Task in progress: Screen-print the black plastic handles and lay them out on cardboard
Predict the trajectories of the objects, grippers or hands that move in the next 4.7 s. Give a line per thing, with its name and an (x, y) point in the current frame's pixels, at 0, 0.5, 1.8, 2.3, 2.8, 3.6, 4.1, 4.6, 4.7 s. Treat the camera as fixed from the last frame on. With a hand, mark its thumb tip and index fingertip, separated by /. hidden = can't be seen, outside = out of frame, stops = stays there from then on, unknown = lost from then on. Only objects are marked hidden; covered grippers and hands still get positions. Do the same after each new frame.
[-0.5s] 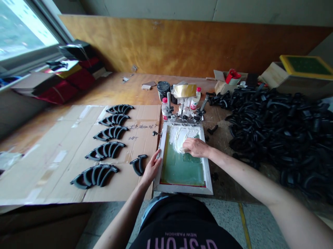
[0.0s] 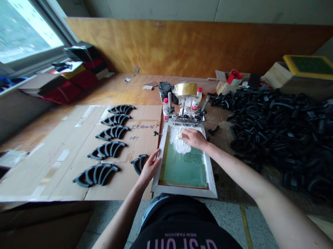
screen-printing frame with green mesh: (185, 159) (196, 128) (203, 122) (201, 120) (189, 149) (184, 158) (184, 159) (198, 129) (197, 127)
small ink-covered squeegee: (182, 136) (185, 113) (185, 113) (185, 113) (185, 113) (183, 145) (181, 135) (188, 114) (188, 114)
black plastic handle: hidden (186, 145) (130, 166) hidden hidden (133, 166) stops
black plastic handle: hidden hidden (235, 156) (182, 146) hidden hidden hidden (185, 146) (186, 145)
left hand: (161, 158)/(159, 151) (150, 123)/(157, 123) (135, 168)/(132, 176) (145, 123)/(152, 127) (151, 137)/(159, 139) (162, 156)/(161, 152) (161, 154)/(159, 150) (152, 124)/(158, 122) (156, 128)/(162, 127)
right hand: (183, 140)/(181, 136) (203, 133)/(202, 131) (240, 161)/(236, 157) (185, 147)/(182, 147) (209, 135)/(206, 134) (188, 147)/(186, 149) (184, 139)/(182, 135) unknown

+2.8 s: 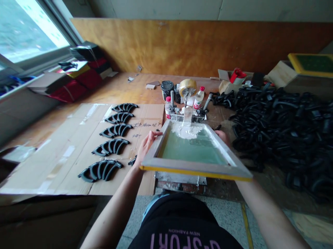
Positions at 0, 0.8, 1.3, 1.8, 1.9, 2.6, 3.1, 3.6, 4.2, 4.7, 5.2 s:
screen-printing frame with green mesh: (190, 147) (186, 156) (186, 157) (200, 128) (198, 125) (200, 122) (200, 122) (189, 149) (186, 156) (186, 157) (194, 135)
small ink-covered squeegee: (188, 115) (186, 141) (183, 131) (190, 110) (190, 110) (190, 110) (190, 110) (190, 110) (185, 142) (185, 137) (191, 113)
black plastic handle: hidden hidden hidden (187, 142) (188, 142) (127, 169) (129, 167) (132, 164) stops
black plastic handle: hidden hidden hidden hidden hidden (246, 158) (188, 143) hidden hidden hidden hidden
left hand: (154, 133)/(161, 136) (164, 153)/(163, 149) (163, 151)/(162, 147) (155, 121)/(161, 119) (159, 125)/(165, 124) (129, 171)/(135, 180) (147, 139)/(147, 144) (155, 134)/(163, 136) (164, 155)/(164, 151) (163, 154)/(163, 151) (152, 122)/(159, 123)
right hand: (211, 133)/(207, 132) (190, 145)/(188, 147) (186, 137)/(184, 133) unknown

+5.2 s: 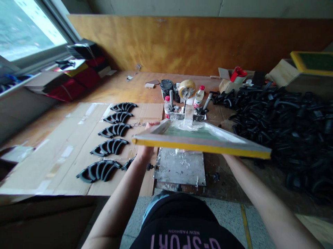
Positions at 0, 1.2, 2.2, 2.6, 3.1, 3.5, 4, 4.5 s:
screen-printing frame with green mesh: (194, 136) (188, 123) (187, 150) (184, 155) (184, 156) (184, 155) (185, 157) (201, 131)
small ink-covered squeegee: (189, 113) (189, 113) (189, 113) (187, 125) (184, 130) (186, 142) (184, 128) (187, 113)
black plastic handle: hidden (228, 149) hidden hidden hidden hidden hidden (111, 185)
left hand: (150, 123)/(157, 124) (135, 169)/(133, 179) (152, 138)/(160, 140) (163, 155)/(161, 150) (163, 155)/(162, 151) (163, 155)/(162, 151) (161, 154)/(160, 150) (152, 122)/(159, 120)
right hand: (203, 134)/(202, 132) (229, 153)/(229, 151) (209, 136)/(207, 133) (187, 130)/(187, 125) (188, 133)/(184, 132) (190, 144)/(187, 147) (186, 133)/(182, 127) (199, 137)/(199, 133)

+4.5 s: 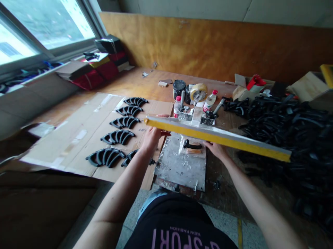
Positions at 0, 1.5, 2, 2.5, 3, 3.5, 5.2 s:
screen-printing frame with green mesh: (208, 136) (194, 116) stops
black plastic handle: hidden (145, 143) (145, 144) (143, 145) (140, 145) (134, 138) (165, 101)
black plastic handle: hidden (141, 147) (140, 147) (139, 148) (136, 146) (129, 139) (161, 100)
black plastic handle: hidden (132, 152) (133, 151) (132, 150) (128, 149) (121, 141) (157, 99)
black plastic handle: hidden (125, 156) (125, 155) (125, 154) (121, 154) (113, 145) (154, 98)
black plastic handle: (126, 163) (122, 161) (120, 159) (120, 159) (119, 159) (114, 151) (150, 98)
black plastic handle: (192, 145) (192, 145) (192, 145) (192, 145) (116, 173) (127, 169) hidden
left hand: (162, 119)/(168, 118) (134, 164)/(134, 163) (132, 162)/(132, 161) (134, 161)/(134, 160) (128, 167)/(128, 163) (130, 173)/(133, 171) unknown
right hand: (205, 141)/(205, 137) (146, 153)/(147, 149) (145, 154)/(148, 152) (146, 155)/(146, 151) (135, 164)/(137, 157) (134, 157)/(135, 150) (168, 146)/(167, 144)

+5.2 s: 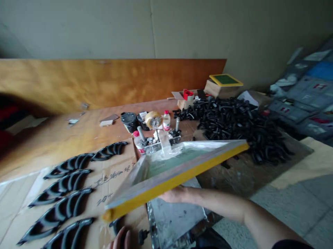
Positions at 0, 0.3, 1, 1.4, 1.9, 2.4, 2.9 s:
right hand: (154, 195)/(151, 193) (234, 154)/(230, 152) (287, 156)/(286, 155) (293, 145)/(296, 148) (285, 142)/(284, 147) unknown

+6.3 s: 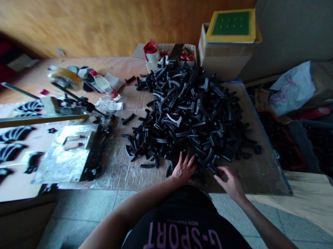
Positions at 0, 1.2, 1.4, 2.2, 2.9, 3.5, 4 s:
black plastic handle: hidden hidden hidden hidden hidden (153, 123) (67, 147)
heap of black plastic handles: (190, 118) (192, 119) (192, 119) (188, 118) (192, 117) (196, 111) (196, 111)
left hand: (194, 181)/(196, 165) (169, 162)/(170, 162) (160, 156)/(161, 155) (147, 161)/(148, 154) (144, 163)/(145, 151) (98, 194)/(101, 187) (32, 195)/(42, 189)
right hand: (216, 176)/(215, 170) (183, 143)/(185, 137) (168, 138)/(169, 134) (195, 176)/(189, 164) (165, 161)/(163, 154) (149, 125)/(154, 121) (65, 149)/(72, 146)

